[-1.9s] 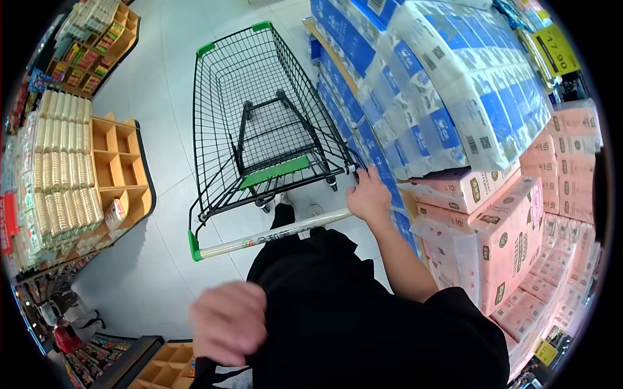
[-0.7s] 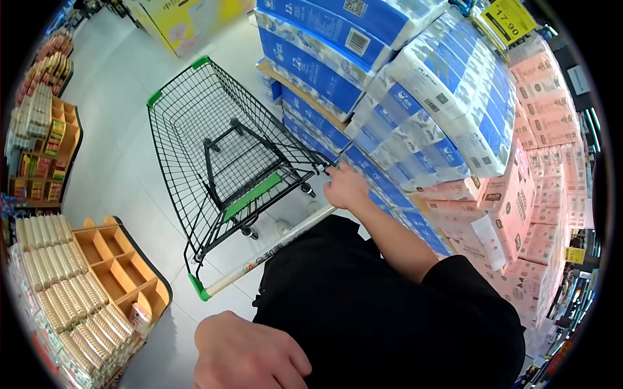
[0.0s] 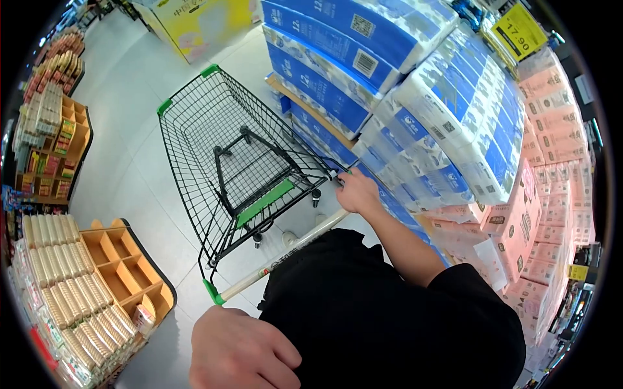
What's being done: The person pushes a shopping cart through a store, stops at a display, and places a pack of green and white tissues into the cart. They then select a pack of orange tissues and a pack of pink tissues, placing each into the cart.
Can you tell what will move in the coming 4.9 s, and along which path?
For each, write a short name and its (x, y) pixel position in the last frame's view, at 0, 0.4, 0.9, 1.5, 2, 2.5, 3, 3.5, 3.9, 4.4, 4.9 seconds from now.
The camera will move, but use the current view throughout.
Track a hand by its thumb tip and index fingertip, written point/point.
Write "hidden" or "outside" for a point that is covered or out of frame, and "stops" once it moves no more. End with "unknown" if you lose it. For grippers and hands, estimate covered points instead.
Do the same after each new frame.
black wire shopping cart with green trim: (245, 173) (231, 166) (210, 153) (203, 80) (193, 52) (189, 46) (215, 21) outside outside outside outside
left hand: outside (235, 282)/(227, 282) (211, 256)/(207, 262) (157, 170)/(155, 176) (140, 114)/(138, 118) (151, 71)/(149, 77) (173, 38)/(171, 43) (208, 8)/(203, 12) outside outside outside
right hand: (343, 189)/(343, 178) (341, 186)/(340, 174) (324, 173)/(327, 165) (268, 114)/(275, 112) (235, 90)/(244, 88) (238, 78)/(247, 78) (239, 58)/(247, 60) (264, 22)/(270, 26) (283, 7)/(286, 12) outside/(315, 2) outside/(328, 1)

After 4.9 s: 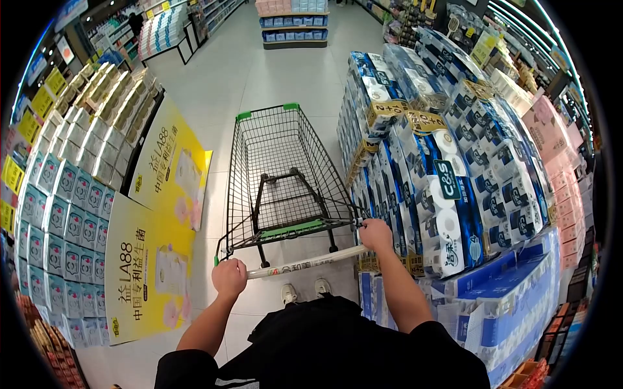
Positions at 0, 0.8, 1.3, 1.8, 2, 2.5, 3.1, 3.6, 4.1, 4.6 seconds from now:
black wire shopping cart with green trim: (282, 190) (285, 186) (288, 198) (273, 199) (251, 208) (240, 197) (236, 150) (230, 126) (242, 113) (246, 110)
left hand: (239, 261)/(237, 269) (226, 256)/(222, 263) (230, 271)/(229, 278) (241, 281)/(235, 290) (234, 283)/(231, 288) (212, 265)/(211, 268) (207, 208)/(205, 216) (198, 172)/(191, 184) (189, 163)/(185, 169) (196, 160)/(191, 166)
right hand: (363, 228)/(365, 224) (354, 227)/(353, 227) (351, 235)/(353, 229) (337, 259)/(339, 262) (328, 257)/(335, 261) (311, 260)/(317, 262) (296, 203)/(299, 208) (273, 173)/(279, 179) (256, 163)/(261, 173) (257, 158)/(262, 166)

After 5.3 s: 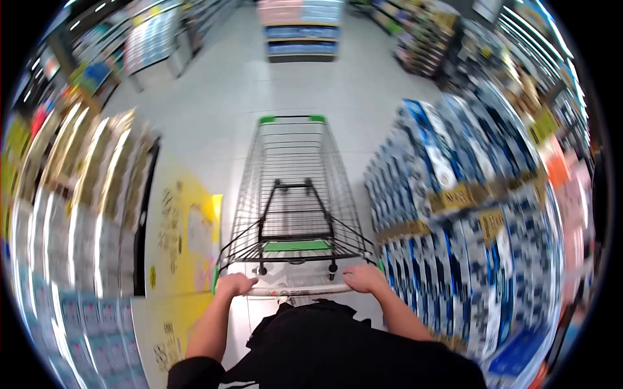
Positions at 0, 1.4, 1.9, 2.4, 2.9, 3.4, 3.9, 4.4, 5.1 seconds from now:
black wire shopping cart with green trim: (293, 199) (219, 194) (207, 171) (211, 149) (198, 142) (197, 146) (206, 144) (250, 123) (308, 92)
left hand: (257, 281)/(245, 283) (197, 246)/(200, 246) (179, 223)/(181, 225) (176, 200)/(175, 207) (169, 197)/(171, 200) (167, 189)/(167, 196) (174, 183)/(173, 188) (195, 154)/(193, 157) (246, 105)/(243, 107)
right hand: (348, 278)/(346, 274) (290, 233)/(292, 235) (267, 218)/(272, 226) (266, 211)/(264, 211) (241, 195)/(245, 200) (251, 203)/(255, 206) (252, 209)/(255, 201) (252, 191)/(256, 193) (295, 137)/(298, 144)

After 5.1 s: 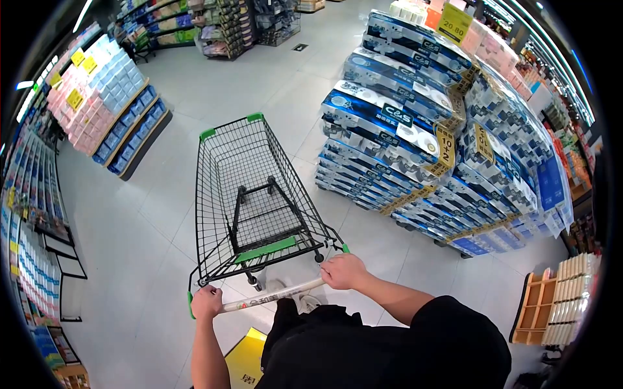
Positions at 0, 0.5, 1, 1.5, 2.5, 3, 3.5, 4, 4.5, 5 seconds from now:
black wire shopping cart with green trim: (253, 206) (235, 145) (240, 105) (256, 76) (280, 52) (294, 45) (312, 39) (321, 36) (331, 33) (336, 34)
left hand: (217, 291)/(215, 293) (194, 209)/(191, 213) (194, 152)/(190, 157) (209, 107)/(206, 113) (247, 70)/(241, 75) (261, 60)/(256, 65) (280, 48)/(277, 51) (291, 42)/(289, 44) (302, 39)/(300, 41) (308, 39)/(306, 41)
right hand: (324, 271)/(330, 271) (289, 206)/(294, 210) (271, 149)/(276, 155) (277, 109)/(281, 112) (291, 70)/(293, 74) (302, 60)/(304, 64) (321, 49)/(321, 52) (328, 44)/(328, 46) (337, 42)/(337, 45) (344, 43)/(344, 45)

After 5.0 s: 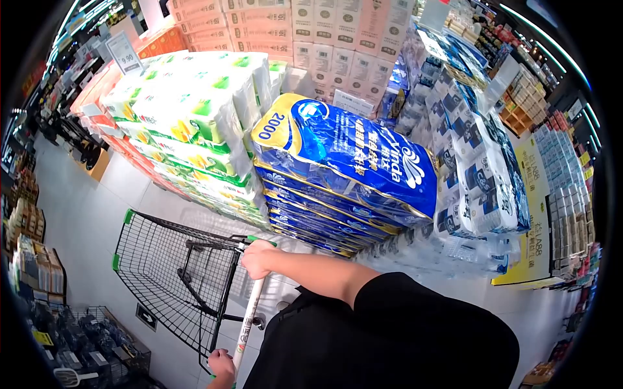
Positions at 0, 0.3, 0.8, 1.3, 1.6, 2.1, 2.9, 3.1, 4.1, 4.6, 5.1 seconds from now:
black wire shopping cart with green trim: (185, 282) (183, 279) (183, 275) (183, 274) (184, 276) (187, 272) (189, 264) (188, 266) (199, 275) (184, 266) (150, 251)
left hand: (221, 350)/(226, 352) (220, 347)/(226, 349) (224, 347)/(225, 348) (224, 348)/(226, 349) (225, 348)/(225, 349) (227, 339)/(226, 340) (226, 333)/(228, 335) (229, 338)/(232, 339) (252, 312)/(246, 309) (234, 311)/(234, 313) (186, 289)/(198, 302)
right hand: (260, 270)/(260, 270) (258, 265)/(258, 266) (257, 265)/(256, 265) (258, 265)/(256, 265) (259, 264)/(256, 263) (259, 264)/(258, 262) (266, 257)/(264, 256) (265, 255)/(261, 253) (265, 242)/(252, 233) (236, 263)/(230, 256) (185, 252)/(177, 242)

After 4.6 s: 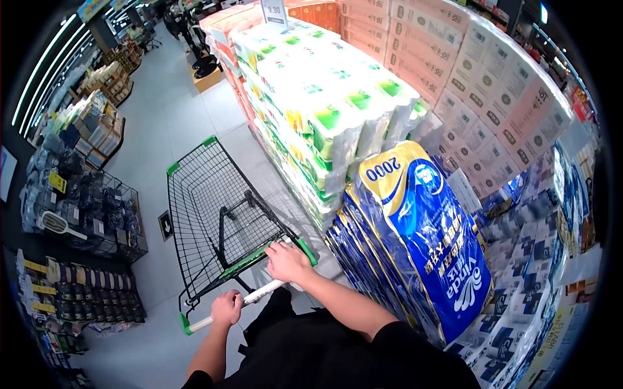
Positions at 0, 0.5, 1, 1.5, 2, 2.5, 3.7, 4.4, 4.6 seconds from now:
black wire shopping cart with green trim: (226, 226) (203, 189) (198, 174) (191, 162) (204, 164) stops
green and white tissue pack: (316, 115) (316, 115) (316, 115) (316, 115) (316, 115) (316, 115) (307, 109) (303, 114) (298, 114)
left hand: (240, 294)/(238, 295) (215, 247)/(217, 262) (207, 228)/(208, 241) (219, 197)/(219, 197) (257, 123)/(262, 114) (318, 85)/(322, 67) (283, 128)/(271, 117) (306, 146)/(296, 126) (301, 149)/(291, 129)
right hand: (271, 262)/(270, 252) (235, 220)/(234, 207) (227, 204)/(228, 192) (227, 185)/(225, 163) (315, 112)/(330, 82) (303, 116)/(333, 93) (301, 121)/(329, 90) (294, 127)/(318, 95) (291, 125)/(314, 93)

